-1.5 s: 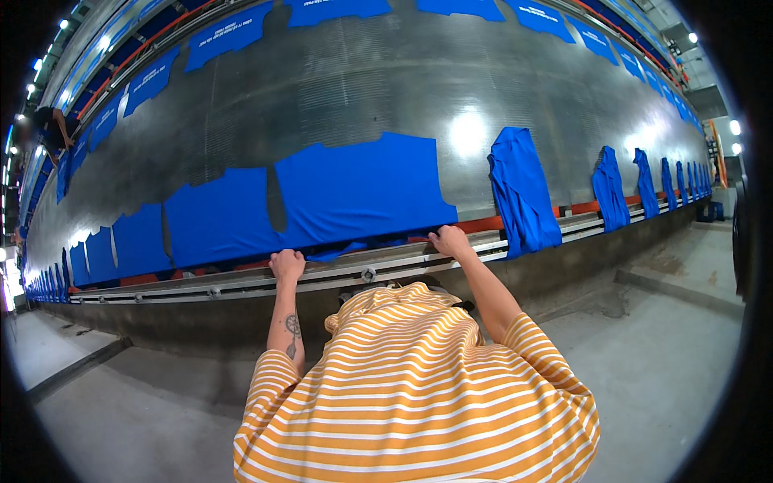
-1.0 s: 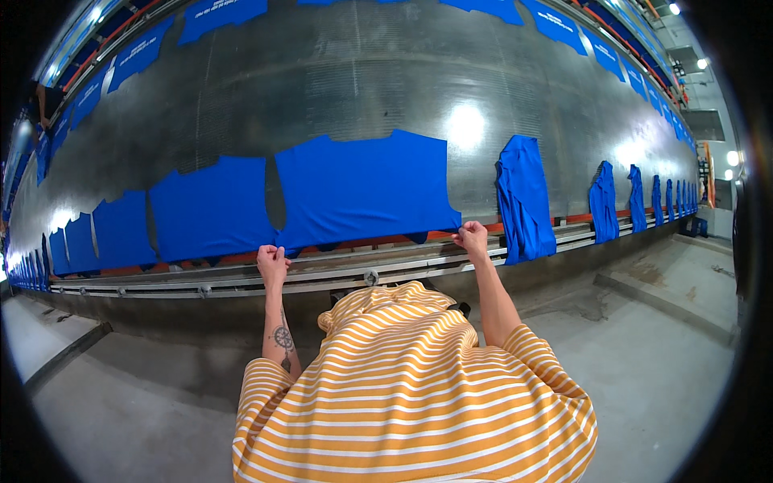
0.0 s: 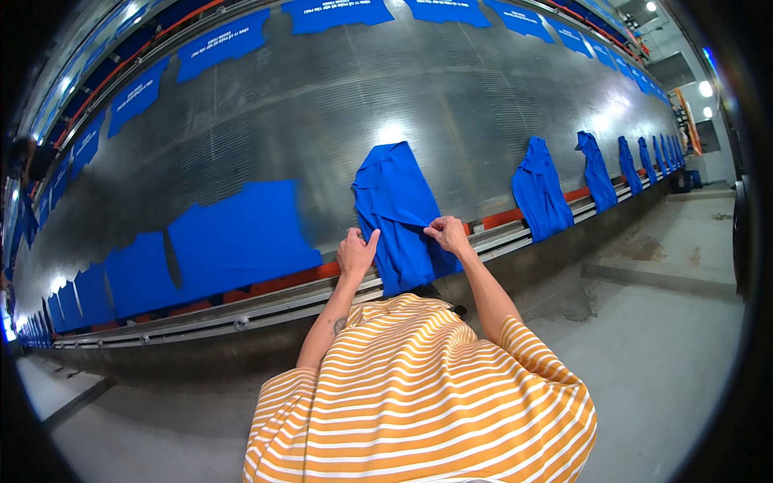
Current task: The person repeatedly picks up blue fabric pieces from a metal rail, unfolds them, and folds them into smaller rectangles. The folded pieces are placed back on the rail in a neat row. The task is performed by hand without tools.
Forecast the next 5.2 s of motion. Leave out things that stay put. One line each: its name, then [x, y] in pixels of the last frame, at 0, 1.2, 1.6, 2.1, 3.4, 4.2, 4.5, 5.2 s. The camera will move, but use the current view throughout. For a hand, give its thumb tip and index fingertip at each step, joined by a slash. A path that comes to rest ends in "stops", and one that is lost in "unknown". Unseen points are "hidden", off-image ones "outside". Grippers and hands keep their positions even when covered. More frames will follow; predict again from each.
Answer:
blue fabric shirt panel: [401, 217] [424, 272] [406, 235] [394, 202] [393, 215] [392, 220] stops
left hand: [369, 234]/[358, 236] [345, 298]/[350, 293] [302, 224]/[309, 220] [303, 197]/[304, 189] [320, 232]/[309, 218] [320, 236]/[310, 221] stops
right hand: [427, 229]/[434, 227] [494, 242]/[493, 244] [483, 177]/[478, 181] [459, 150]/[456, 152] [460, 179]/[458, 166] [461, 184]/[459, 171] stops

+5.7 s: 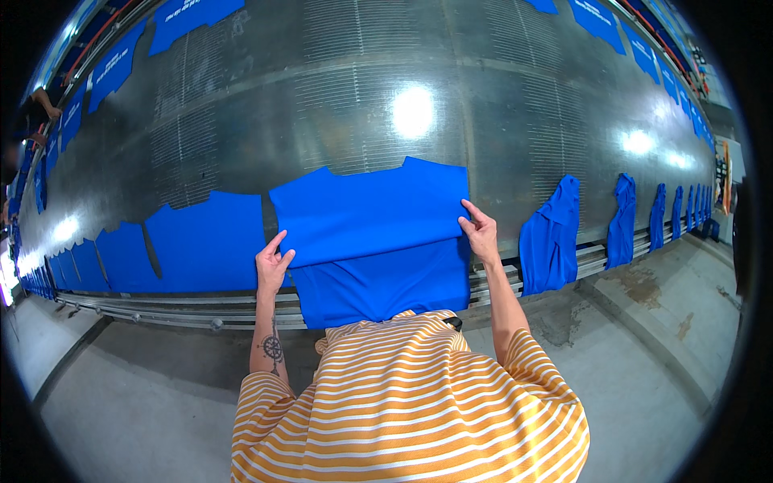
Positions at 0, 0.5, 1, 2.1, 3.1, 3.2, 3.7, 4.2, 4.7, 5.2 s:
blue fabric shirt panel: [374, 240] [374, 240] [374, 241] [373, 240] [374, 232] [374, 232] [377, 249] [380, 286] [375, 256] [373, 219]
left hand: [294, 251]/[286, 231] [294, 251]/[286, 230] [295, 250]/[287, 229] [365, 213]/[358, 182] [303, 320]/[304, 318] [305, 322]/[302, 318] [308, 334]/[310, 332] [289, 354]/[296, 357] [290, 298]/[280, 292] [286, 273]/[282, 276]
right hand: [460, 218]/[464, 199] [460, 221]/[463, 202] [459, 221]/[463, 202] [370, 211]/[366, 181] [465, 298]/[467, 306] [457, 307]/[459, 314] [473, 315]/[471, 323] [478, 335]/[475, 334] [485, 266]/[489, 264] [441, 253]/[450, 258]

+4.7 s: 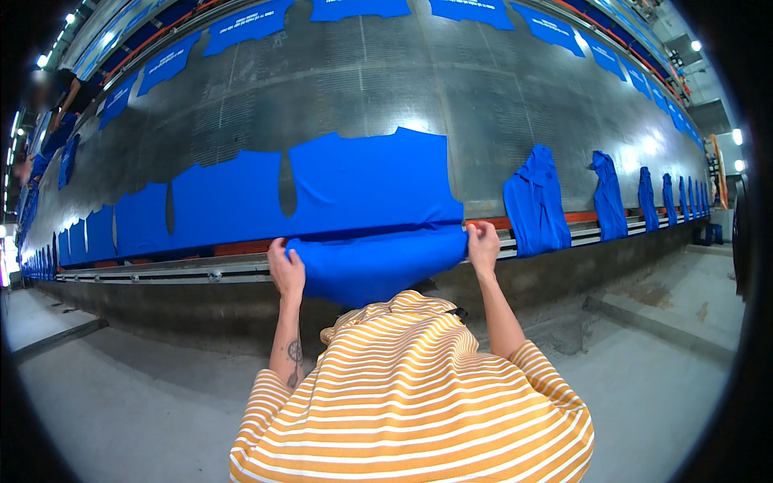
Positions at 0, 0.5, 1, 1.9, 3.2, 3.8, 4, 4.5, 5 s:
blue fabric shirt panel: [372, 208] [372, 188] [372, 186] [380, 175] stops
blue fabric shirt panel: [536, 203] [536, 203] [536, 203] [536, 200] [546, 225] [563, 216] [558, 196] [534, 181] [535, 180]
left hand: [290, 248]/[282, 243] [290, 241]/[285, 247] [288, 234]/[284, 237] [347, 220]/[343, 217] [501, 247]/[488, 234] [501, 205]/[503, 210] [493, 165]/[496, 168] [475, 158]/[467, 150] [478, 172]/[463, 156]
right hand: [475, 223]/[479, 225] [434, 221]/[444, 231] [462, 222]/[467, 223] [540, 223]/[542, 223] [579, 236]/[572, 235] [599, 197]/[595, 200] [595, 166]/[589, 166] [572, 159]/[567, 159] [572, 167]/[570, 158]

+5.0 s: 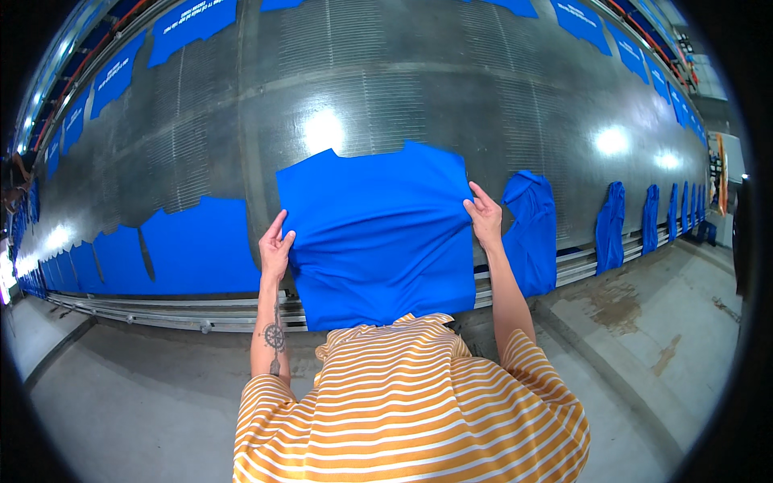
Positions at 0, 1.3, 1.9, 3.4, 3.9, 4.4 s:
left hand: [296, 231]/[282, 210] [300, 252]/[293, 232] [300, 253]/[294, 233] [295, 248]/[289, 232] [369, 209]/[361, 179] [335, 202]/[311, 176]
right hand: [465, 201]/[468, 184] [467, 221]/[469, 207] [467, 222]/[468, 207] [469, 217]/[471, 206] [375, 211]/[373, 180] [405, 203]/[418, 170]

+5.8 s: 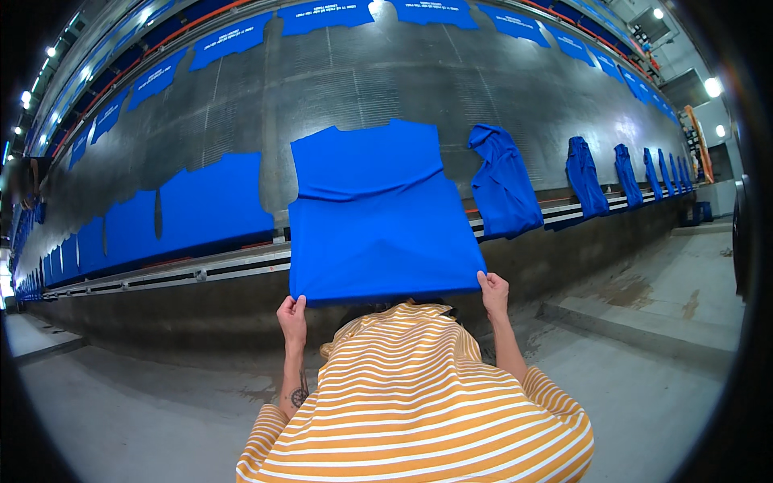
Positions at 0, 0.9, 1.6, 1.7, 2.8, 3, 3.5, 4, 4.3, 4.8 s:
blue fabric shirt panel: [379, 214] [370, 189] [370, 186] [371, 185] [364, 173] stops
blue fabric shirt panel: [502, 184] [502, 184] [502, 184] [502, 184] [510, 182] [511, 191] [528, 224] [531, 180] [518, 163] [503, 170]
left hand: [302, 295]/[302, 307] [316, 236]/[307, 236] [290, 241]/[286, 242] [289, 241]/[286, 242] [462, 178]/[462, 181] [449, 196]/[459, 195] [479, 234]/[477, 236] [463, 152]/[465, 153] [448, 128]/[447, 128] [441, 150]/[431, 144]
right hand: [480, 272]/[478, 281] [425, 218]/[436, 222] [463, 212]/[464, 210] [464, 212]/[464, 209] [554, 171]/[543, 170] [555, 182]/[541, 184] [566, 217]/[559, 218] [567, 153]/[563, 155] [553, 132]/[550, 133] [538, 150]/[535, 147]

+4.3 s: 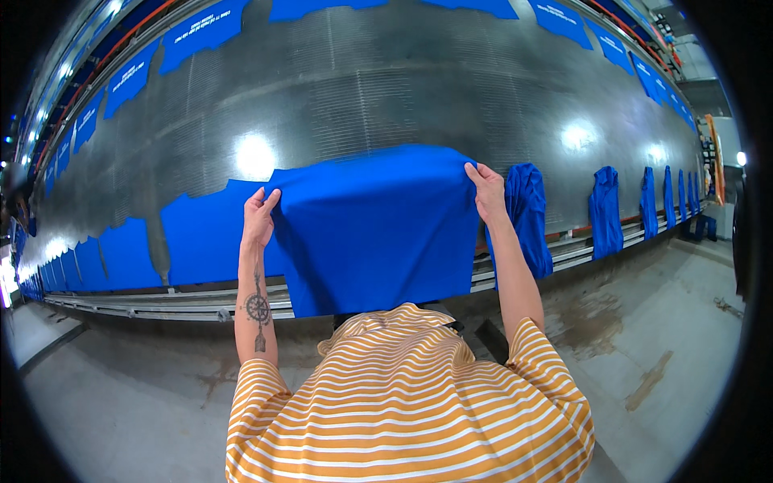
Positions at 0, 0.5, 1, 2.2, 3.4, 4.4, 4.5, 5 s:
left hand: [278, 191]/[282, 187] [292, 202]/[287, 192] [294, 219]/[286, 204] [300, 236]/[291, 216] stops
right hand: [467, 166]/[463, 165] [450, 181]/[451, 174] [459, 191]/[461, 176] [458, 206]/[460, 188] [457, 208]/[459, 190] stops

